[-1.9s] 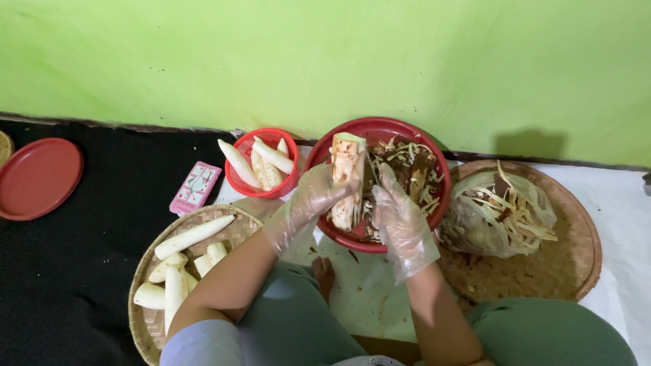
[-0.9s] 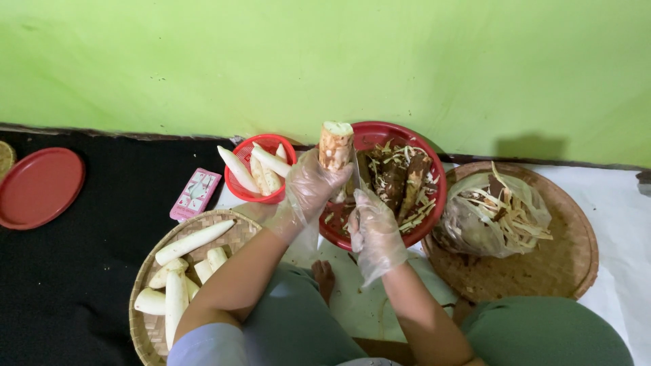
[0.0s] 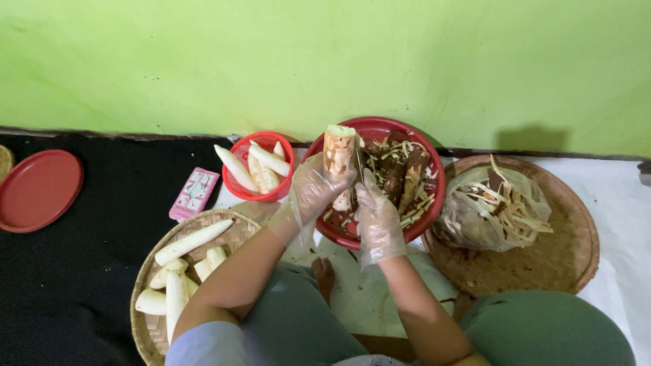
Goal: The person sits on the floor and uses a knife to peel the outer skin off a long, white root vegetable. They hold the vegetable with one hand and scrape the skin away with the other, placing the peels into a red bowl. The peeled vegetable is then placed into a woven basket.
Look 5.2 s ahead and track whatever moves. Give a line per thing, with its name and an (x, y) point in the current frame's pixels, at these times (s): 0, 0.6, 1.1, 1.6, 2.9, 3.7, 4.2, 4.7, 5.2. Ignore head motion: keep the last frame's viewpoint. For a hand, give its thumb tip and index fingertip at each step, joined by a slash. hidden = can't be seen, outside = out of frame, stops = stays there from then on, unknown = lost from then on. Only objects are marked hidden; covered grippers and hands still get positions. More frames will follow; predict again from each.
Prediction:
thick, partly peeled cassava root: (341, 166) (343, 191) (342, 195) (335, 190) (357, 207) (341, 192) (328, 183) (311, 161) (321, 159)
small kitchen knife: (361, 173) (363, 168) (373, 163) (387, 158) (392, 157) (362, 176) (362, 173) (346, 182) (352, 177)
left hand: (360, 175)/(345, 169) (362, 199)/(356, 201) (348, 198)/(339, 207) (350, 182)/(354, 198) (379, 218)/(375, 221) (347, 195)/(341, 202) (337, 189)/(349, 168) (338, 169)/(319, 162) (342, 167)/(317, 160)
right hand: (364, 184)/(357, 192) (367, 192)/(377, 168) (376, 179)/(368, 195) (389, 171)/(377, 199) (390, 174)/(375, 182) (367, 194)/(392, 158) (371, 197)/(390, 156) (363, 205)/(376, 169) (359, 199)/(371, 172)

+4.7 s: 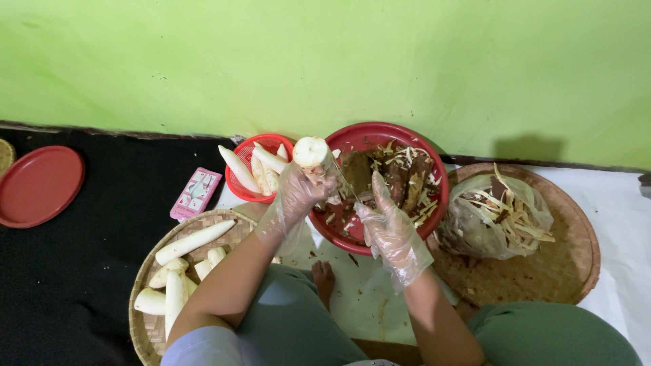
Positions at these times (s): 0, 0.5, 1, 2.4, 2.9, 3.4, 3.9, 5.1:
thick, partly peeled cassava root: (315, 166) (325, 164) (331, 176) (343, 205) (342, 210) (337, 213) (336, 214) (354, 207)
small kitchen knife: (349, 188) (355, 183) (358, 181) (367, 174) (385, 173) (395, 168) (389, 183) (392, 179)
left hand: (342, 174)/(323, 167) (345, 172)/(321, 165) (351, 192)/(346, 175) (366, 201)/(361, 221) (356, 202)/(357, 219) (341, 201)/(351, 217) (342, 197)/(355, 221) (363, 204)/(356, 228)
right hand: (365, 210)/(379, 176) (362, 205)/(374, 178) (365, 205)/(374, 176) (372, 199)/(380, 175) (388, 186)/(375, 196) (398, 184)/(390, 188) (398, 191)/(394, 206) (380, 194)/(388, 202)

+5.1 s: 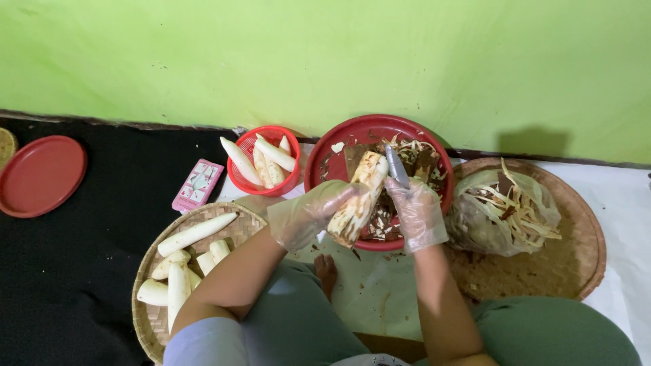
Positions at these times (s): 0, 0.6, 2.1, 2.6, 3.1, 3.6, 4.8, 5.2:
thick, partly peeled cassava root: (358, 198) (350, 193) (303, 169) (306, 169) (309, 172) (309, 178) (338, 202) (331, 192)
small kitchen knife: (398, 171) (384, 165) (367, 173) (354, 186) (354, 192) (369, 187) (379, 192) (382, 192)
left hand: (367, 195)/(360, 220) (365, 187)/(342, 204) (313, 151)/(316, 175) (307, 157)/(310, 179) (309, 155)/(309, 174) (321, 164)/(318, 182) (332, 181)/(335, 204) (318, 179)/(315, 182)
right hand: (385, 185)/(392, 194) (370, 176)/(380, 187) (350, 197)/(372, 172) (340, 207)/(364, 176) (356, 212)/(357, 196) (379, 209)/(378, 201) (383, 211)/(382, 205) (385, 208)/(384, 200)

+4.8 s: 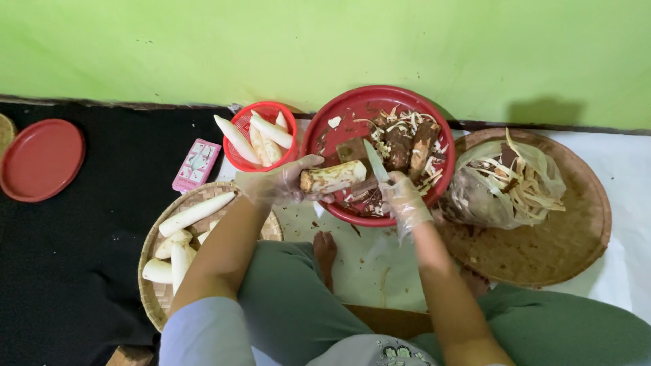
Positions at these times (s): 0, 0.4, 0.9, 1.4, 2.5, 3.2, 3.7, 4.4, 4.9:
thick, partly peeled cassava root: (334, 178) (327, 167) (332, 165) (332, 165) (334, 166) (336, 160) stops
small kitchen knife: (377, 167) (380, 167) (370, 176) (370, 177) (381, 177) (365, 182) stops
left hand: (326, 156)/(330, 180) (312, 154)/(310, 157) (317, 150)/(309, 149) (319, 151)/(314, 153) (322, 150)/(312, 155) (328, 173)/(321, 159) (313, 166)/(322, 158) (311, 164)/(323, 155) (310, 161)/(322, 153)
right hand: (381, 186)/(381, 179) (382, 182)/(382, 174) (378, 189)/(384, 193) (383, 193)/(384, 188) (395, 193)/(391, 184) (373, 211)/(375, 212) (369, 211)/(370, 205) (375, 197)/(375, 185) (378, 201)/(378, 185)

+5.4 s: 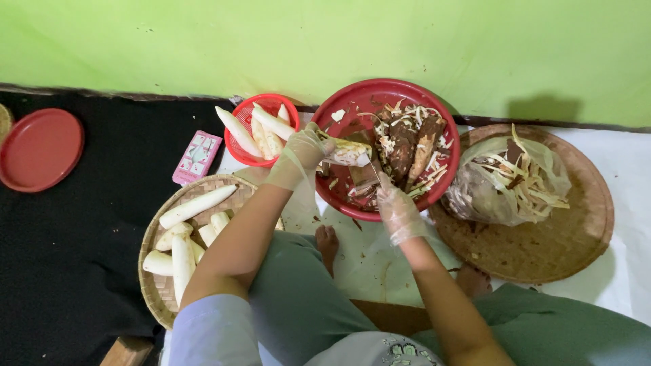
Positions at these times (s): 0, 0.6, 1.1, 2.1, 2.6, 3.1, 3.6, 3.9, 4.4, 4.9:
small kitchen knife: (375, 173) (370, 173) (374, 172) (376, 166) (375, 163) (375, 161) (382, 161) (383, 160) (374, 162) (381, 163)
left hand: (310, 153)/(327, 144) (326, 154)/(326, 150) (326, 156)/(327, 152) (331, 162)/(331, 152) (324, 155)/(333, 150) (317, 156)/(340, 149) (326, 161)/(350, 154) (349, 163)/(331, 152) (335, 161)/(340, 151) (320, 154)/(321, 150)
right hand: (372, 187)/(377, 204) (381, 200)/(374, 182) (384, 198)/(380, 181) (376, 186)/(374, 176) (375, 175)/(378, 193) (376, 174)/(369, 181) (384, 176)/(386, 174) (391, 194)/(388, 177) (377, 176)/(376, 175) (388, 190)/(385, 180)

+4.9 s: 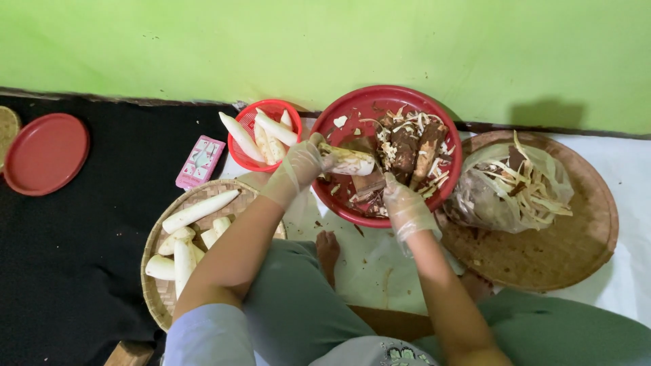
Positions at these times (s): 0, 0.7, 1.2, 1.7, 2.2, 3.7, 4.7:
left hand: (322, 162)/(323, 158) (331, 154)/(318, 148) (320, 167)/(326, 162) (338, 161)/(324, 153) (338, 158)/(322, 150) (348, 164)/(333, 152) (324, 164)/(318, 144)
right hand: (390, 198)/(386, 189) (384, 204)/(381, 192) (384, 203)/(382, 188) (384, 198)/(383, 182) (388, 184)/(391, 208) (378, 202)/(377, 183) (382, 194)/(380, 180)

